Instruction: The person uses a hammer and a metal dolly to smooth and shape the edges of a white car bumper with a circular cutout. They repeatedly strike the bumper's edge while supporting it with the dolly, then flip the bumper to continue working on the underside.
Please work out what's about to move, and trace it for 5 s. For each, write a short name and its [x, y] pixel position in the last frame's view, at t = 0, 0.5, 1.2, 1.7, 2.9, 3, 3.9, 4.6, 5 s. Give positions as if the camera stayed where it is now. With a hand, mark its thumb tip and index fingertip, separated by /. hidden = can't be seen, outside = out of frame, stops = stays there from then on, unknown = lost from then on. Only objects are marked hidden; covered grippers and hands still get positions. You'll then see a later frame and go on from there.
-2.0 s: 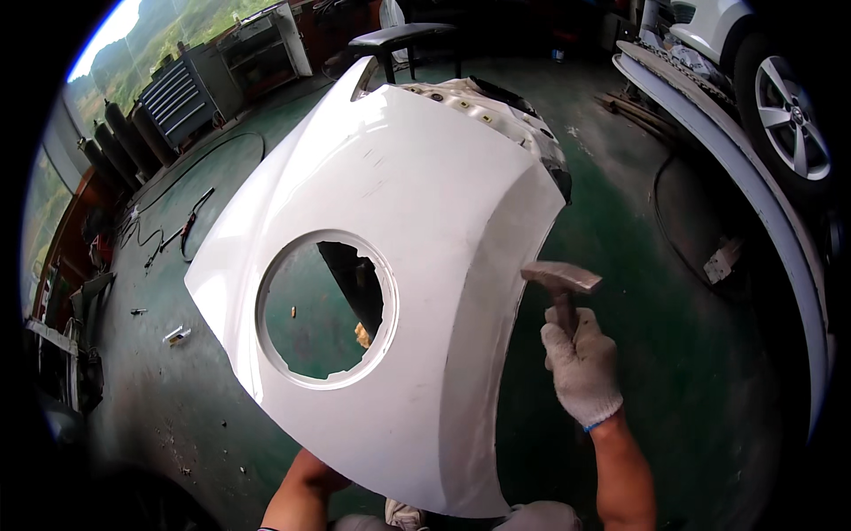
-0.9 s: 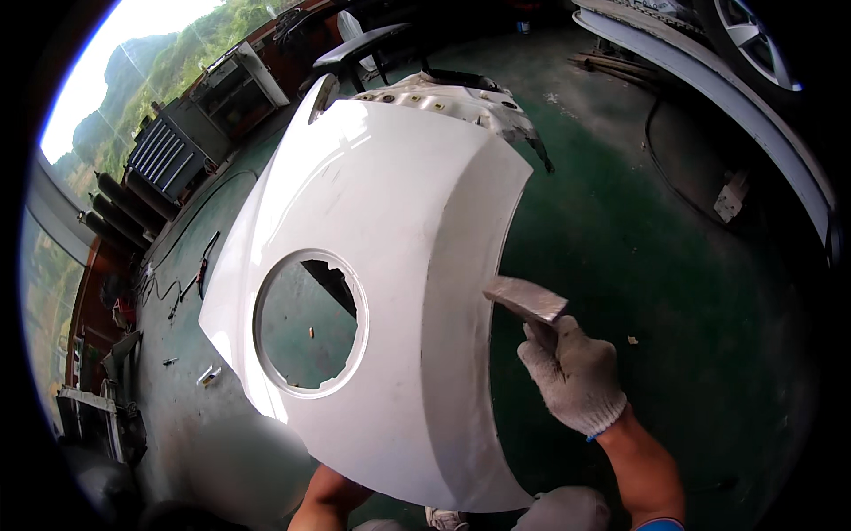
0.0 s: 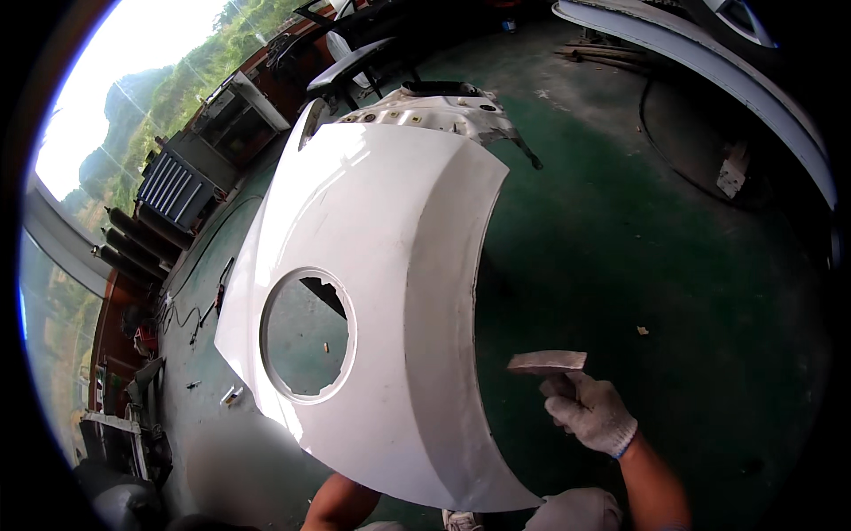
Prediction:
white car body panel with circular cutout: [370, 279] [370, 279] [362, 256] [269, 205] [350, 217] [341, 207] [329, 153] [275, 127] [255, 149]
body hammer with chisel-shaped head: [558, 380] [604, 407] [596, 422] [599, 430] stops
steel-handled sledge hammer (dolly): hidden [394, 511] hidden hidden [421, 448] stops
left hand: [400, 435]/[407, 432] [411, 435]/[413, 434] [395, 482]/[397, 483] [295, 454]/[323, 452] [264, 420]/[264, 419] [259, 395]/[258, 391] [314, 315]/[330, 326] [320, 293]/[346, 328] [333, 297]/[359, 338]
right hand: [551, 396]/[556, 387] [592, 425]/[597, 421] [597, 459]/[603, 446] [506, 491]/[491, 493] outside outside unknown

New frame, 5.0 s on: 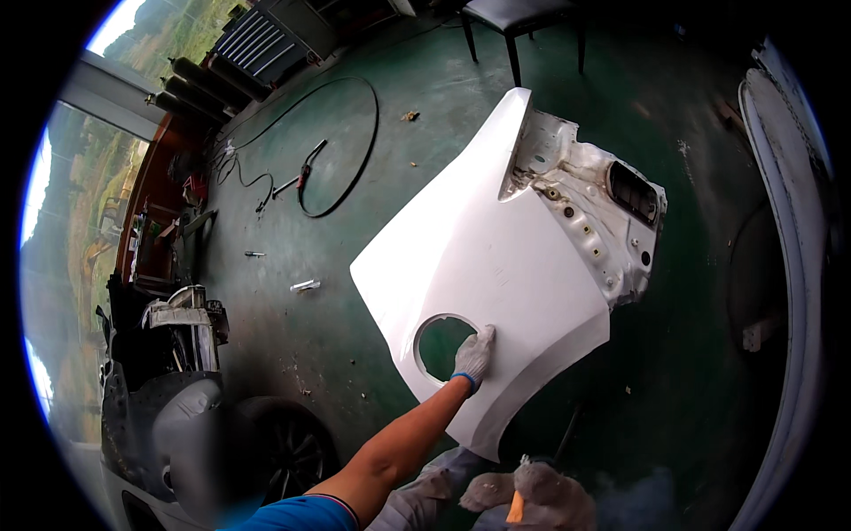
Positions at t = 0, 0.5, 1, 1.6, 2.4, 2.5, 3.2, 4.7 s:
white car body panel with circular cutout: [503, 265] [500, 265] [507, 267] [499, 267] [349, 96] [297, 68] [373, 210] [488, 291]
left hand: [488, 326]/[486, 344] [493, 328]/[491, 347] [489, 327]/[490, 345] [483, 321]/[477, 351] [278, 331]/[321, 314] [262, 332]/[306, 313] [448, 500]/[458, 478] [391, 369]/[406, 371]
right hand: [520, 520]/[513, 505] [455, 496]/[454, 450] [502, 508]/[503, 438] [589, 341]/[577, 331] [303, 389]/[290, 295] [242, 400]/[223, 292] [296, 453]/[274, 424] [469, 440]/[469, 424]

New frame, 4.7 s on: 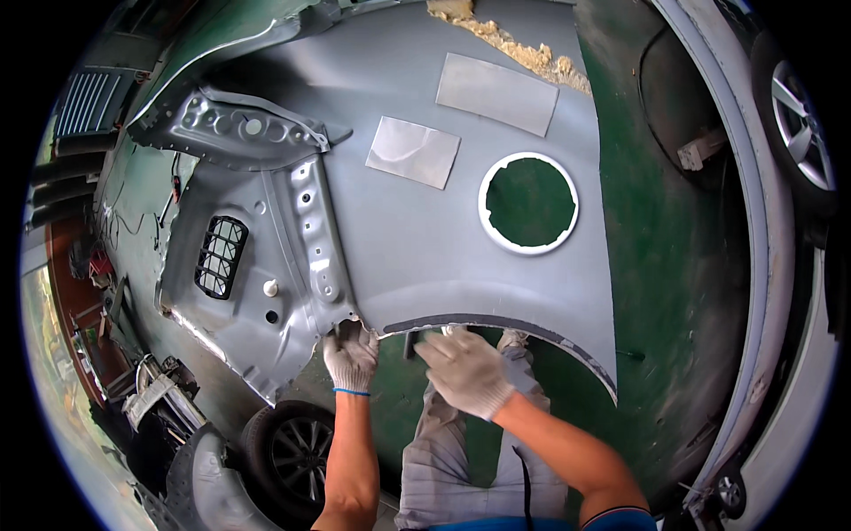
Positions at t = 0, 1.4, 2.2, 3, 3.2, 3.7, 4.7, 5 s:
white car body panel with circular cutout: [379, 199] [364, 239] stops
body hammer with chisel-shaped head: hidden [537, 293] [541, 397] [513, 425] [503, 434] [473, 459] [421, 301] [419, 299]
steel-handled sledge hammer (dolly): [408, 345] [410, 312] [413, 432] [407, 473] [400, 470] [377, 473] [406, 367] [399, 362]
cigarette butt: hidden hidden hidden hidden [422, 431] [411, 354] hidden hidden
left hand: [327, 328]/[341, 322] [414, 333]/[402, 328] [437, 441]/[438, 442] [428, 479]/[427, 480] [422, 478]/[422, 478] [409, 488]/[409, 487] [412, 326]/[417, 334] [420, 323]/[426, 339]
right hand: [433, 366]/[425, 349] [537, 329]/[548, 315] [559, 416]/[562, 410] [499, 521]/[480, 512] [486, 512]/[469, 489] [485, 453]/[488, 425] [444, 313]/[450, 287] [444, 313]/[447, 287]

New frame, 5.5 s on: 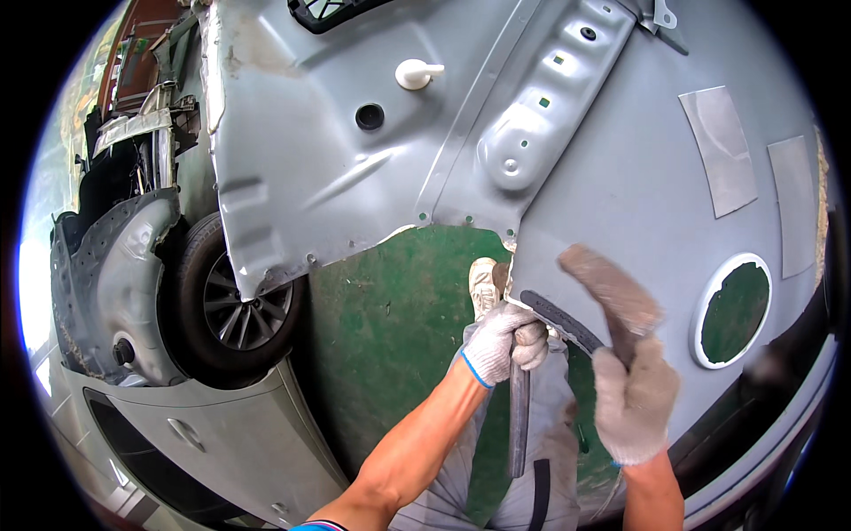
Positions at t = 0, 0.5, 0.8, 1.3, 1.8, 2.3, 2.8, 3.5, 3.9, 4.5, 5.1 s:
body hammer with chisel-shaped head: [622, 329] [599, 292] [600, 293] [612, 311] [594, 333] [544, 329] [528, 330] [551, 339] [548, 361] [538, 336] [523, 329]
steel-handled sledge hammer (dolly): [519, 358] [514, 350] [509, 347] [491, 328] [480, 325] [466, 333] [459, 337] [451, 330] stops
left hand: [533, 299]/[516, 331] [524, 292]/[514, 321] [521, 287]/[515, 312] [516, 264]/[516, 285] [516, 260]/[510, 278] [511, 278]/[496, 297] [500, 287]/[497, 305] [490, 286]/[483, 306] [485, 284]/[476, 303] [484, 285]/[472, 304] [477, 279]/[475, 299]
right hand: [596, 346]/[615, 311] [591, 324]/[609, 290] [592, 333]/[611, 300] [562, 359]/[578, 335] [555, 371]/[544, 349] [516, 351]/[510, 347] [489, 344]/[497, 343] [509, 353]/[508, 346] [493, 360]/[498, 347] [507, 356]/[498, 348] [500, 354]/[497, 346]

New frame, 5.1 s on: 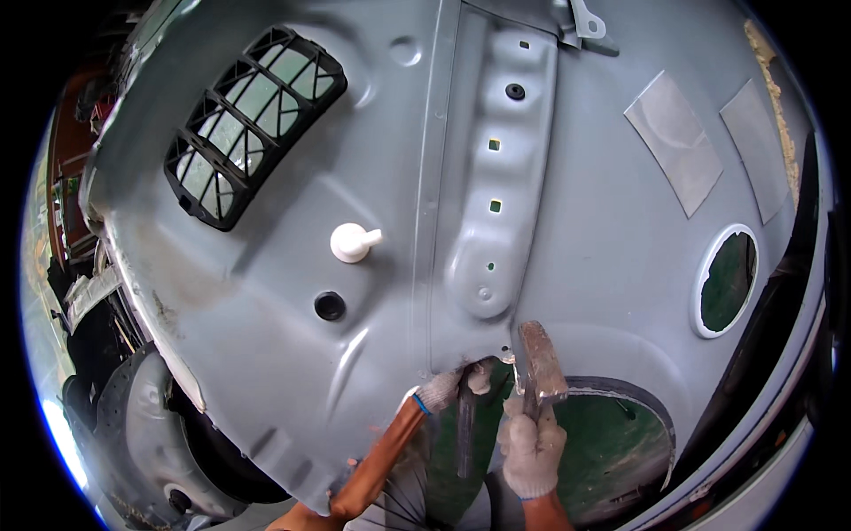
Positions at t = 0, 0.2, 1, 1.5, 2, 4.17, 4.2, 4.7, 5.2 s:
body hammer with chisel-shaped head: [532, 389] [555, 397] [579, 397] [575, 374] [587, 392] [569, 376] [581, 374] [565, 370] [559, 368]
steel-handled sledge hammer (dolly): [465, 405] [463, 403] [465, 408] [488, 413] stops
left hand: [473, 348]/[479, 367] [472, 351]/[469, 373] [490, 355]/[479, 380] [501, 359]/[501, 372] [500, 359]/[502, 369] [520, 352]/[513, 366] stops
right hand: [519, 421]/[514, 410] [532, 423]/[517, 412] [555, 432]/[547, 412] [569, 414]/[579, 387] [560, 422]/[575, 397] [567, 432]/[592, 374] [571, 433]/[598, 375] [566, 431]/[586, 369] [559, 432]/[577, 372]

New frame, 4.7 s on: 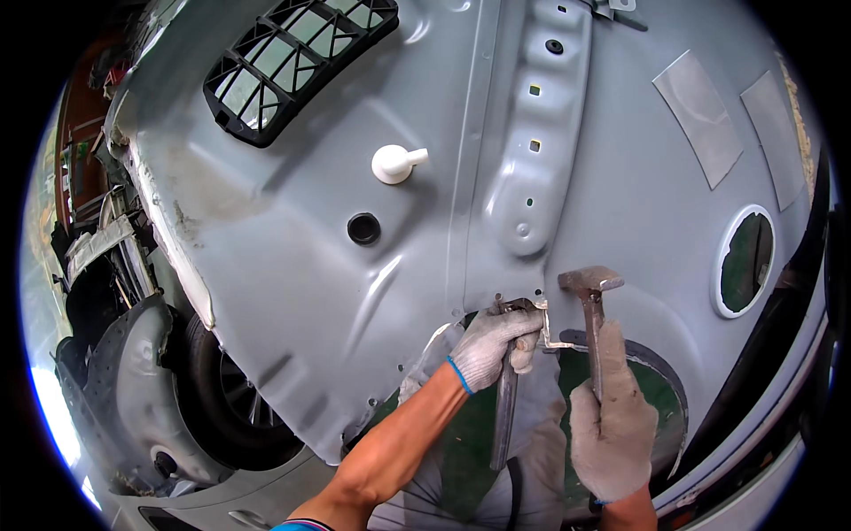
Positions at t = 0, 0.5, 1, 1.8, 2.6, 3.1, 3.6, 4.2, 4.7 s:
body hammer with chisel-shaped head: [593, 325] [587, 322] [583, 330] [608, 356] [612, 363] [626, 367] [660, 351] [623, 368] [613, 343]
steel-handled sledge hammer (dolly): [509, 372] [509, 369] [506, 370] [519, 383] [522, 383] [552, 395] [558, 396] [561, 398] [554, 393]
left hand: [540, 312]/[528, 332] [539, 310]/[530, 329] [532, 306]/[527, 330] [539, 332]/[537, 343] [541, 339]/[536, 351] [567, 343]/[563, 356] [579, 343]/[572, 357] [572, 347]/[565, 359] [563, 344]/[559, 354]
right hand: [590, 394]/[616, 324] [584, 394]/[607, 327] [581, 402]/[598, 332] [597, 401]/[621, 347] [606, 406]/[631, 352] [608, 402]/[626, 364] [640, 390]/[652, 362] [617, 395]/[627, 372] [613, 382]/[628, 359]

